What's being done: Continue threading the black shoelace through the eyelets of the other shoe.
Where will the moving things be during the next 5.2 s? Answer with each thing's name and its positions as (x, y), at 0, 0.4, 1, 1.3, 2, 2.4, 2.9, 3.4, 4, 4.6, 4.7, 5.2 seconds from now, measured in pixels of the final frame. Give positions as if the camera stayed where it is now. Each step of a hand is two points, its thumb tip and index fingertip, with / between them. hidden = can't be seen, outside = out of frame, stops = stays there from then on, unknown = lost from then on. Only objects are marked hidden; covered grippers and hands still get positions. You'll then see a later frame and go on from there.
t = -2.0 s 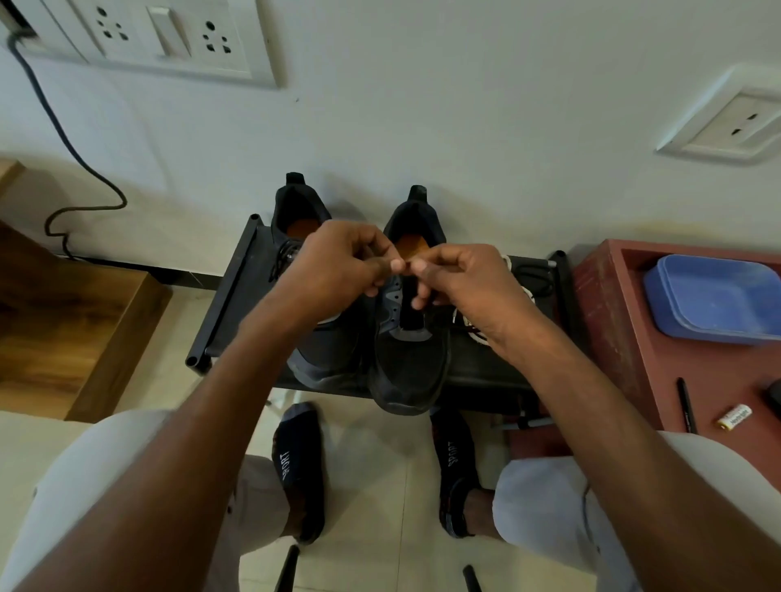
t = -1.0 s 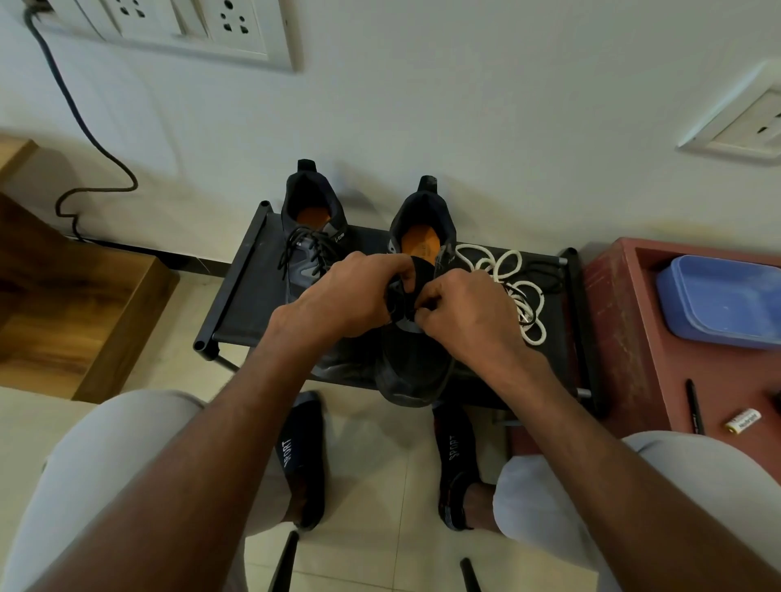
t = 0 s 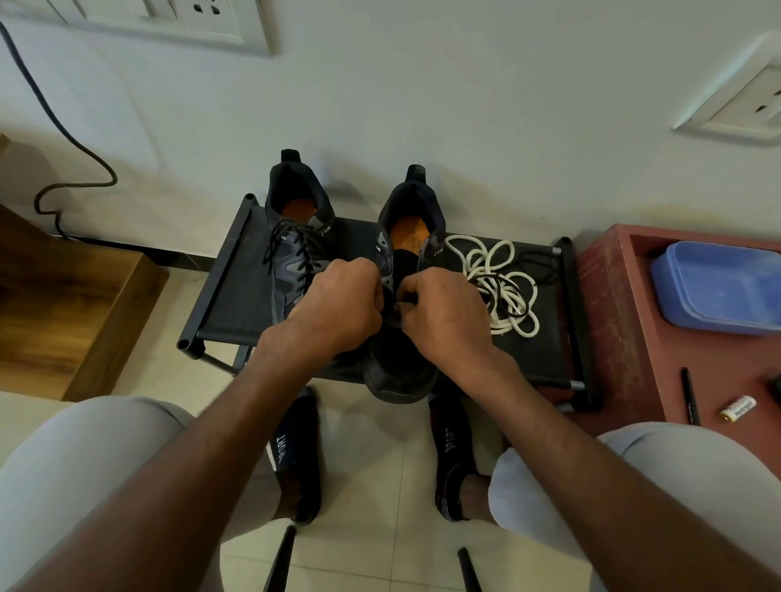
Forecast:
black shoelace: (395, 305) (395, 312) (393, 311) (393, 301) (400, 274) (396, 315) (387, 298) (382, 266) (383, 309) (398, 312) (393, 292) (404, 293)
left hand: (371, 308)/(375, 303) (382, 308)/(380, 297) (382, 308)/(380, 301) (386, 296)/(384, 293) (392, 233)/(384, 245) (394, 307)/(381, 302) (400, 291)/(368, 263) (386, 228)/(387, 243) (382, 302)/(369, 244) (394, 299)/(382, 301) (392, 283)/(376, 288) (405, 251)/(382, 283)
right hand: (401, 298)/(394, 295) (404, 316)/(392, 303) (401, 311)/(397, 306) (397, 321)/(408, 286) (400, 339)/(411, 270) (400, 339)/(409, 269) (401, 338)/(409, 269) (401, 338)/(411, 271) (399, 334)/(428, 275) (400, 331)/(431, 276) (401, 331)/(431, 277) (404, 297)/(424, 321)

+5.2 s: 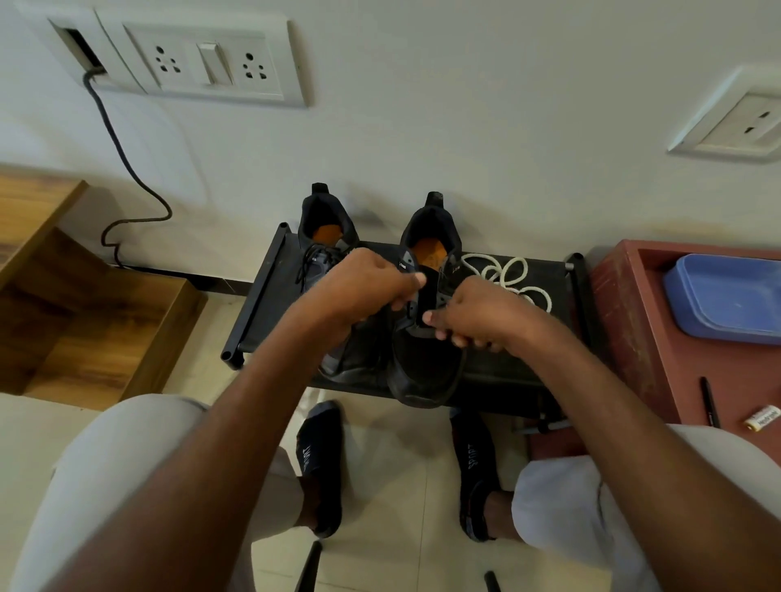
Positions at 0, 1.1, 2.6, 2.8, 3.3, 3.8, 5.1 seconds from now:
black shoelace: (422, 305) hidden (446, 330) (488, 310) (465, 170) hidden hidden
black shoe with open eyelets: (427, 315) (427, 315) (435, 315) (437, 317) (455, 335) stops

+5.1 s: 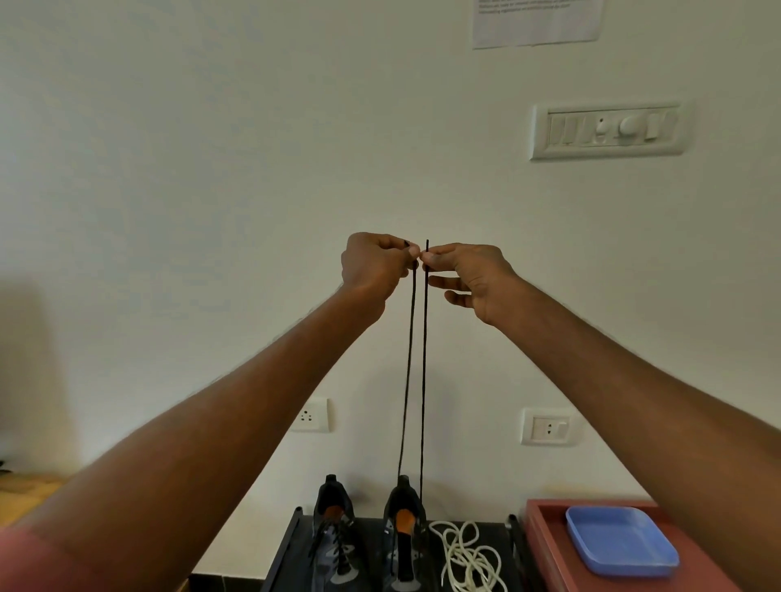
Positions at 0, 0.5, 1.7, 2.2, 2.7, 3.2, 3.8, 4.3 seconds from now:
black shoelace: (423, 342) (426, 343) (412, 561) (415, 572) (421, 546) (421, 390) (424, 333) (423, 336)
left hand: (414, 252)/(413, 255) (424, 247)/(416, 251) (405, 552)/(406, 550) (399, 561)/(401, 564) (402, 530)/(401, 532) (411, 318)/(411, 313) (415, 246)/(416, 245) (410, 241)/(411, 238)
right hand: (424, 260)/(424, 256) (424, 255)/(427, 255) (420, 572)/(418, 570) (429, 572)/(425, 569) (429, 540)/(426, 535) (416, 332)/(414, 330) (427, 248)/(424, 241) (421, 247)/(418, 239)

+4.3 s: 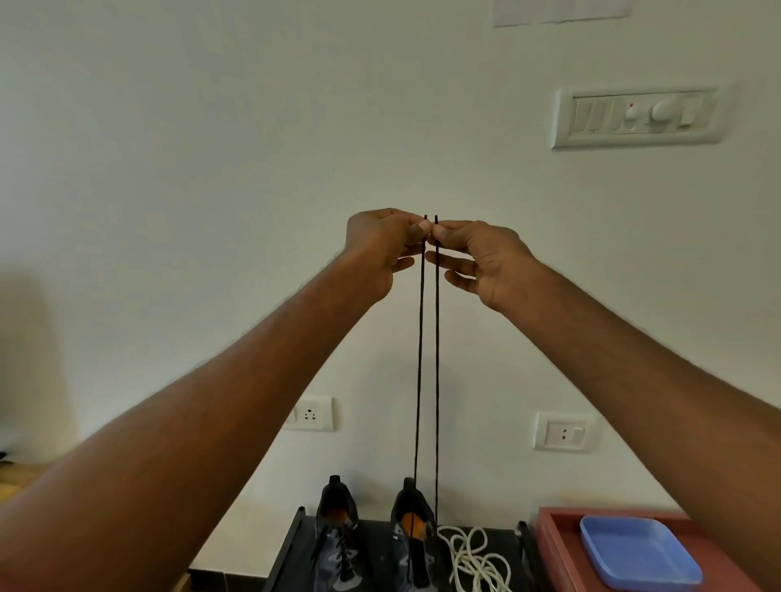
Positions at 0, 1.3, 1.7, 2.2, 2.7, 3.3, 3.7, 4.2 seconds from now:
black shoelace: (436, 336) (405, 559) (410, 579) (411, 577) (409, 580) (406, 570) (402, 564) (385, 538)
black shoe with open eyelets: (415, 543) (415, 543) (415, 543) (415, 543) (406, 554) (409, 558) (410, 561) (412, 565)
left hand: (423, 233)/(425, 230) (391, 547)/(397, 543) (394, 579)/(390, 579) (396, 575)/(399, 577) (396, 574)/(397, 577) (402, 556)/(399, 558) (404, 546)/(390, 550) (386, 498)/(383, 507)
right hand: (436, 239)/(432, 230) (418, 566)/(412, 563) (424, 568)/(420, 571) (422, 572)/(414, 575) (416, 572)/(409, 568) outside/(412, 568) outside/(412, 547) outside/(413, 548)

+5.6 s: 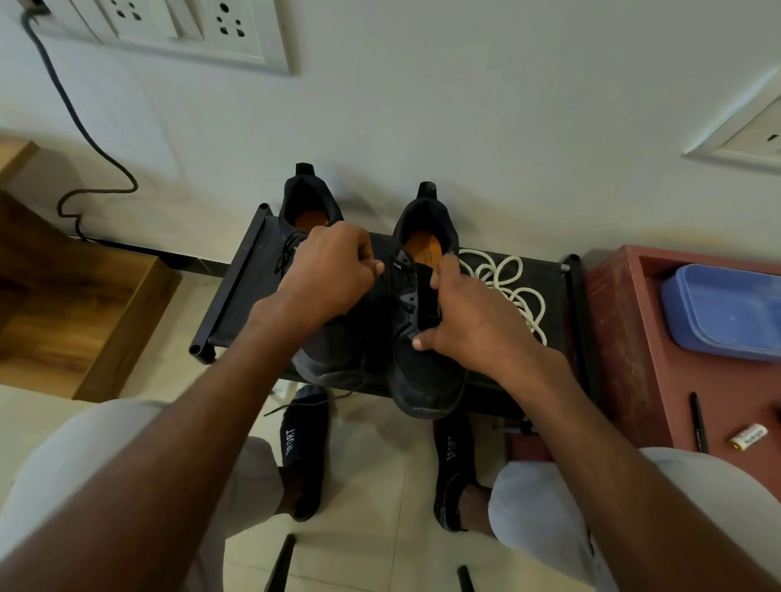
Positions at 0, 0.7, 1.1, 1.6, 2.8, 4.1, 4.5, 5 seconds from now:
black shoelace: (386, 293) (400, 298) (440, 264) (471, 253) (428, 297) (430, 303) (367, 274) (365, 275)
left hand: (381, 264)/(367, 271) (398, 261)/(394, 260) (456, 223)/(452, 264) (442, 247)/(444, 263) (380, 313)/(378, 309) (429, 298)/(437, 296) (430, 302)/(431, 300) (427, 305)/(423, 295)
right hand: (408, 334)/(427, 282) (402, 336)/(410, 332) (457, 236)/(448, 232) (479, 222)/(476, 217) (482, 252)/(465, 254) (470, 309)/(432, 280) stops

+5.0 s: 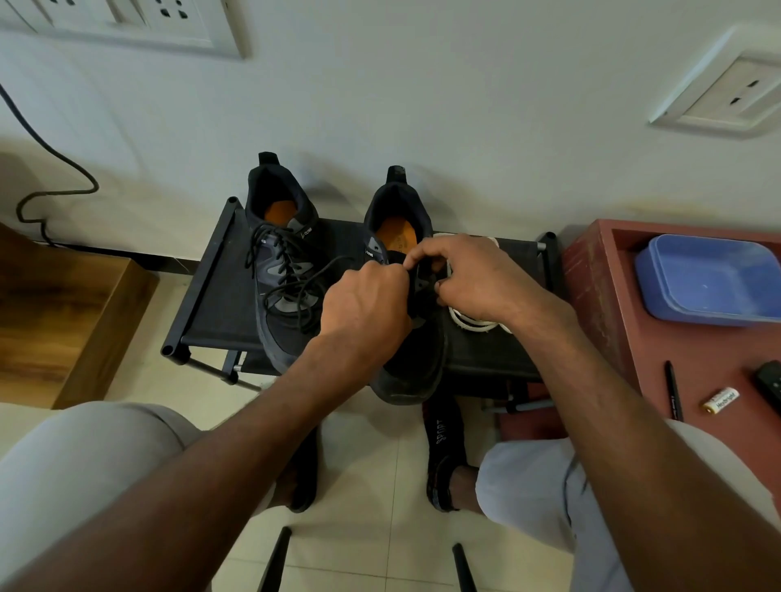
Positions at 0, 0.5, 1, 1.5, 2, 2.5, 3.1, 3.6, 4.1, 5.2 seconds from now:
black shoelace: (336, 264) (336, 269) (334, 267) (337, 267) (333, 269) (337, 268) (422, 276) (419, 307) (401, 309) (406, 305)
left hand: (401, 291)/(397, 281) (409, 296)/(415, 287) (406, 292)/(400, 288) (404, 303)/(406, 293) (411, 298)/(400, 282) (411, 299)/(398, 288) (378, 261)/(390, 250) (380, 263)/(398, 254) (392, 258)/(364, 230) (388, 275)/(370, 299)
right hand: (448, 291)/(405, 264) (444, 289)/(405, 264) (447, 285)/(406, 253) (436, 277)/(406, 249) (445, 280)/(405, 249) (450, 282)/(440, 260) (442, 258)/(433, 268) (420, 308)/(429, 298) (417, 312)/(430, 297) (432, 295)/(440, 291)

